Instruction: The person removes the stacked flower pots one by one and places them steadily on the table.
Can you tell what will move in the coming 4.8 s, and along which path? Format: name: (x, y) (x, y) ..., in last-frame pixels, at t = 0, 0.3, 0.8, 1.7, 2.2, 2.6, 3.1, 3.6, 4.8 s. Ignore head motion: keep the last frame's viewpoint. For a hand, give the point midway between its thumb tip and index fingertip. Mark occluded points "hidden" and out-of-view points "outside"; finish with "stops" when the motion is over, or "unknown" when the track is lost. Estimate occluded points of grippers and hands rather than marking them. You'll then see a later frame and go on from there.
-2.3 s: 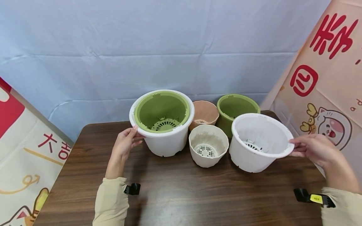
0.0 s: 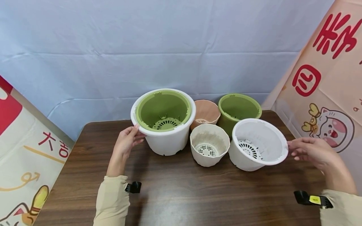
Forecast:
right hand: (290, 144) (288, 140) (279, 132) (248, 121) (234, 117) (223, 117) (209, 114) (199, 112) (191, 112)

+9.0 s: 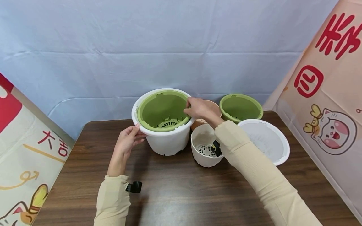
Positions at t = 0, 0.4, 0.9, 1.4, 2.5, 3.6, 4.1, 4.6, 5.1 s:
left hand: (145, 127) (145, 127) (145, 127) (145, 127) (145, 127) (145, 127) (145, 127) (143, 127) (138, 122)

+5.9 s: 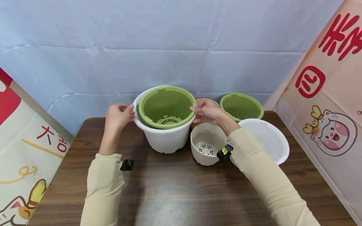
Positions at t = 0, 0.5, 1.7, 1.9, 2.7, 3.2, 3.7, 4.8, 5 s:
left hand: (137, 107) (141, 108) (144, 108) stops

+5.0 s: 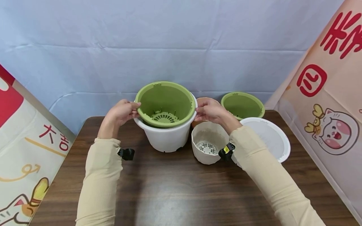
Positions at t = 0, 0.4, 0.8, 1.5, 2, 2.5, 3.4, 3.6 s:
large green flower pot with label: (165, 105) (165, 105) (164, 105) (160, 99) (156, 93) (150, 85) (120, 75) (110, 75)
left hand: (146, 106) (145, 104) (143, 103) (136, 96) (128, 90) (121, 84) (89, 80) (79, 81)

